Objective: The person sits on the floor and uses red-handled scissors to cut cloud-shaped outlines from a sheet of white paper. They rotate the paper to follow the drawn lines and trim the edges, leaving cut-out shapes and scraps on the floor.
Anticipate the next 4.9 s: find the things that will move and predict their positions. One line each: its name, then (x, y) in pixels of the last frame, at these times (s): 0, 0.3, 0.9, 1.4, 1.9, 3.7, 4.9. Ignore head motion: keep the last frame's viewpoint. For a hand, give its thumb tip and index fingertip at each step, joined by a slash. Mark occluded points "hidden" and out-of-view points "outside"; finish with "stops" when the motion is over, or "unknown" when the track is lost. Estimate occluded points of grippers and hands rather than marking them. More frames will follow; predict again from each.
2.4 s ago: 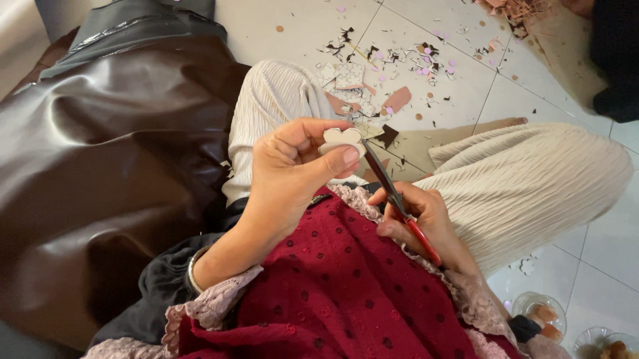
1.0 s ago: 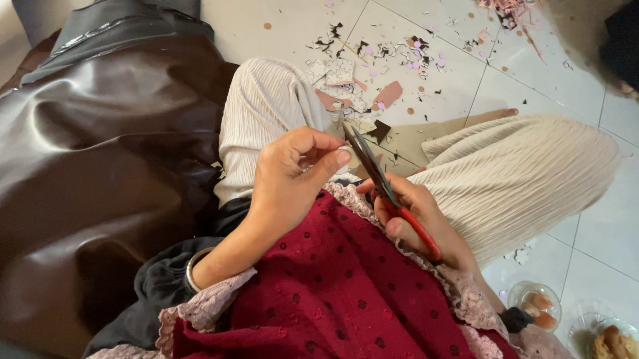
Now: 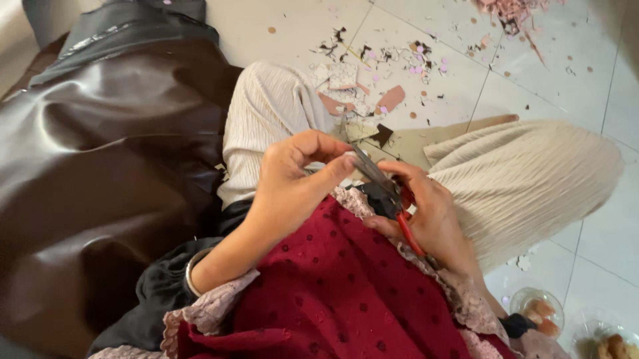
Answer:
red-handled scissors: (393, 204) (410, 186) (412, 183) (410, 185) (435, 157) (567, 231) outside
small white cloud-shaped cutout: (350, 156) (366, 155) (357, 147) (362, 147) (395, 170) hidden hidden
left hand: (350, 161)/(349, 156) (360, 161)/(359, 154) (359, 155)/(363, 152) (359, 149)/(362, 148) (379, 164)/(390, 154) unknown
right hand: (364, 219)/(383, 167) (379, 198)/(396, 161) (385, 193)/(402, 160) (381, 204)/(396, 174) (398, 187)/(408, 153) (545, 213)/(552, 213) outside

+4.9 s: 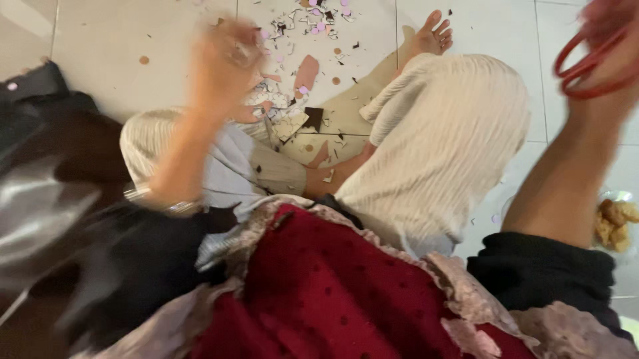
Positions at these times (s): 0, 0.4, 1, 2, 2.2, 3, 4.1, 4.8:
red-handled scissors: (602, 45) (634, 90) outside outside outside (333, 9) (326, 7) (328, 12)
white paper strip with two cloud outlines: (289, 125) hidden hidden (337, 1) outside (312, 14) (306, 8) (306, 6)
left hand: (273, 58)/(252, 26) (302, 115)/(301, 103) (297, 13)/outside outside outside outside outside outside

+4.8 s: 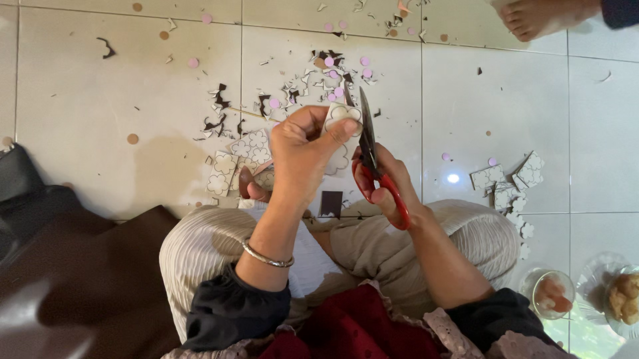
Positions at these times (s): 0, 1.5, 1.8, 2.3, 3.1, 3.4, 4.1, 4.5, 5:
red-handled scissors: (372, 165) (367, 171) (368, 172) (361, 172) (378, 172) (386, 173) (376, 170) (376, 173) (371, 174)
white paper strip with two cloud outlines: (340, 138) (313, 126) (315, 126) (321, 128) (313, 130) (311, 136) (314, 135) (319, 144) (317, 144)
left hand: (351, 123)/(347, 122) (319, 109)/(314, 97) (321, 110)/(316, 98) (327, 112)/(322, 101) (325, 117)/(319, 105) (329, 123)/(323, 107) (323, 115)/(314, 104) (327, 121)/(321, 108) (325, 123)/(319, 115)
right hand: (381, 198)/(354, 158) (356, 201)/(352, 174) (357, 200)/(351, 176) (360, 200)/(342, 176) (372, 203)/(367, 180) (381, 206)/(377, 182) (386, 208)/(361, 172) (394, 212)/(359, 177) (391, 206)/(352, 179)

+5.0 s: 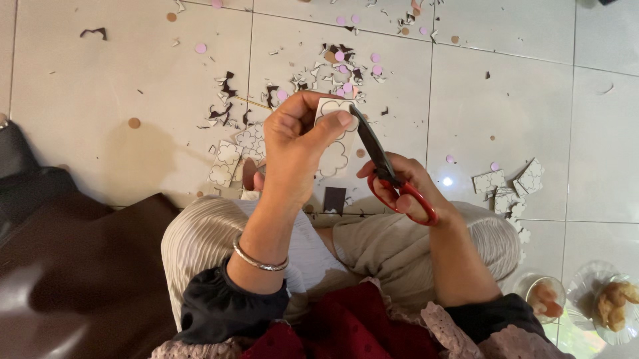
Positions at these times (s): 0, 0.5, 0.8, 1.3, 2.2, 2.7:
red-handled scissors: (386, 172) (389, 171) (391, 175) (393, 174) (398, 176) (396, 162)
white paper strip with two cloud outlines: (334, 139) (335, 131) (349, 148) (361, 156) (371, 164) (386, 166)
left hand: (345, 117)/(339, 109) (338, 111)/(329, 92) (353, 125)/(348, 103) (368, 135)/(360, 115) (373, 137)/(357, 131) (378, 141)/(358, 141)
right hand: (408, 205)/(364, 176) (404, 209)/(364, 166) (410, 213)/(370, 173) (422, 210)/(366, 166) (421, 209)/(377, 138) (428, 205)/(379, 132)

